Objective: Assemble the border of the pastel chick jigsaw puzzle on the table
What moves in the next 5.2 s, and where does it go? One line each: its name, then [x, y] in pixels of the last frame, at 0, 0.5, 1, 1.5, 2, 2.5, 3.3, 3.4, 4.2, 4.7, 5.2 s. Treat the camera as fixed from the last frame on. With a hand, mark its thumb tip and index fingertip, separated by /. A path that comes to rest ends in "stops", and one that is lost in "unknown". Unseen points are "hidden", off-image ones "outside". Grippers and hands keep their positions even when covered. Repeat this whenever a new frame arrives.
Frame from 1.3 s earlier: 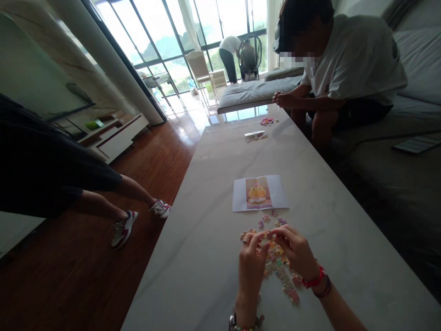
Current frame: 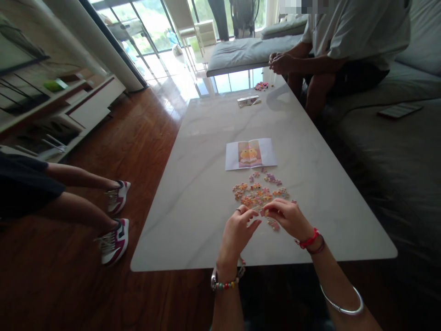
pale pastel puzzle piece: [262, 212] [270, 211] [271, 209] [248, 229] [258, 223] [278, 215] [287, 215] [287, 214] [263, 163] [256, 202] [245, 221]
left hand: [260, 219]/[260, 216] [242, 216]/[244, 215] [238, 217]/[240, 214] [238, 225]/[240, 219] [240, 225]/[243, 220] [241, 223]/[244, 218] [242, 220]/[245, 216] [242, 220]/[245, 216] [237, 177]/[237, 172] [240, 207]/[241, 203] [243, 219]/[243, 214]
right hand: [269, 212]/[264, 212] [276, 213]/[272, 213] [275, 212]/[270, 212] [254, 231]/[251, 234] [263, 224]/[258, 225] [280, 215]/[277, 215] [291, 214]/[287, 215] [288, 213]/[285, 213] [261, 172]/[260, 164] [257, 207]/[258, 204] [247, 226]/[251, 225]

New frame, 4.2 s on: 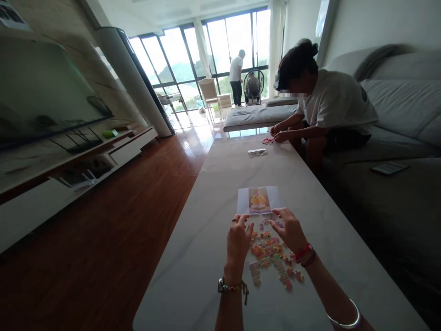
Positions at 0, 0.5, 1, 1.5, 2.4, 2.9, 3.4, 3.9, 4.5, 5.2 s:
pale pastel puzzle piece: [273, 211] [268, 250] [257, 271] [258, 273] [298, 271] [261, 270] [256, 273] [258, 274] [297, 251] [282, 214]
left hand: [251, 223]/[251, 218] [253, 254]/[253, 249] [255, 268]/[255, 262] [256, 268]/[255, 263] [253, 271]/[254, 266] [254, 270]/[254, 266] [254, 271]/[254, 267] [257, 272]/[254, 266] [251, 257]/[251, 256] [254, 218]/[251, 214]
right hand: [272, 220]/[271, 212] [269, 255]/[270, 252] [259, 278]/[263, 277] [258, 277]/[259, 277] [301, 276]/[300, 275] [263, 277]/[261, 268] [258, 278]/[258, 280] [264, 277]/[261, 275] [298, 254]/[297, 255] [284, 215]/[280, 217]

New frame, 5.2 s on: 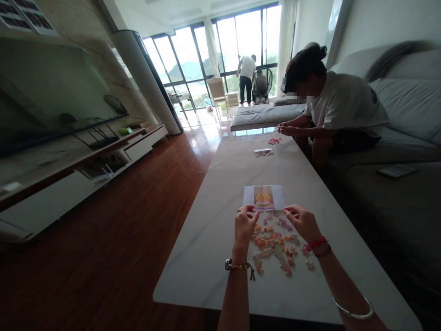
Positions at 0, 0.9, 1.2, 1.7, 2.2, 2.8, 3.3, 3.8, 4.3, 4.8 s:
pale pastel puzzle piece: [284, 211] [290, 258] [280, 214] [282, 203] [283, 235] [296, 243] hidden hidden hidden hidden
left hand: [258, 213]/[255, 209] [263, 272]/[261, 269] [256, 231]/[256, 230] [254, 214]/[255, 212] [257, 247]/[257, 249] [252, 246]/[252, 245] [252, 253]/[253, 253] stops
right hand: [285, 211]/[282, 213] [291, 261]/[288, 262] [282, 220]/[280, 221] [283, 203]/[280, 205] [285, 241]/[284, 243] [298, 246]/[297, 244] [304, 256]/[303, 251] [300, 252]/[299, 248] [300, 252]/[299, 249] [300, 259]/[298, 252]

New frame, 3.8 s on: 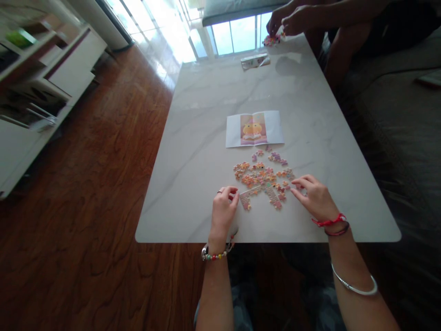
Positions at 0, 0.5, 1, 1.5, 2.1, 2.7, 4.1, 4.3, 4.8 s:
left hand: [238, 194]/[239, 193] [239, 194]/[239, 193] [238, 195]/[239, 193] [238, 195]/[239, 194] [237, 195]/[238, 194] [234, 196]/[236, 194] [246, 181]/[238, 165] stops
right hand: [292, 189]/[292, 185] [293, 189]/[292, 186] [291, 195]/[289, 189] [289, 197]/[286, 193] [284, 198]/[283, 199] [288, 196]/[286, 198] [294, 178]/[302, 158] [294, 177]/[301, 156] [294, 178]/[298, 158]

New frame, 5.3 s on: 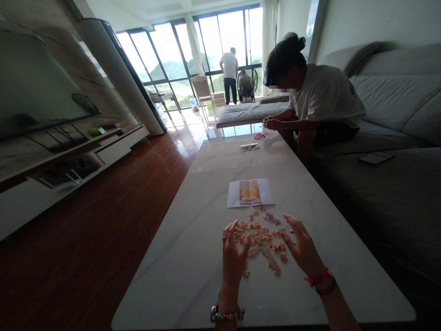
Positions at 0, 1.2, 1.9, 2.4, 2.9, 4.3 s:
pink and orange puzzle piece: hidden [286, 255] [286, 255] [285, 255] [285, 263] [287, 264]
left hand: [246, 236]/[238, 222] [239, 257]/[239, 251] [246, 262]/[250, 255] [248, 262]/[256, 257] [259, 265]/[264, 255] [267, 268]/[272, 261]
right hand: [284, 234]/[283, 215] [304, 261]/[302, 258] [302, 261]/[301, 262] [287, 260]/[286, 259] [287, 268]/[284, 267] [297, 247]/[298, 247]

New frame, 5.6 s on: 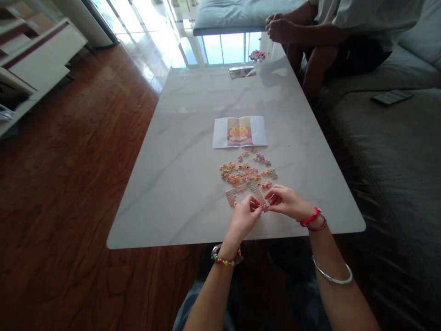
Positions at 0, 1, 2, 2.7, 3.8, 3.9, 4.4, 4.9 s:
pink puzzle piece: [265, 202] [280, 187] hidden [280, 187] stops
orange puzzle piece: hidden hidden [240, 164] [241, 206] [269, 190] [271, 186] [267, 163] hidden
left hand: [262, 209]/[261, 208] [238, 187]/[237, 182] [220, 190]/[222, 186] [228, 204]/[229, 198] [228, 202]/[231, 197] [227, 199]/[230, 194] [233, 185]/[229, 173] [230, 184]/[228, 174]
right hand: [266, 209]/[265, 202] [281, 181]/[278, 181] [242, 169]/[239, 168] [245, 206]/[241, 201] [272, 190]/[271, 190] [276, 187]/[273, 187] [271, 164]/[268, 164] [255, 158]/[256, 159]

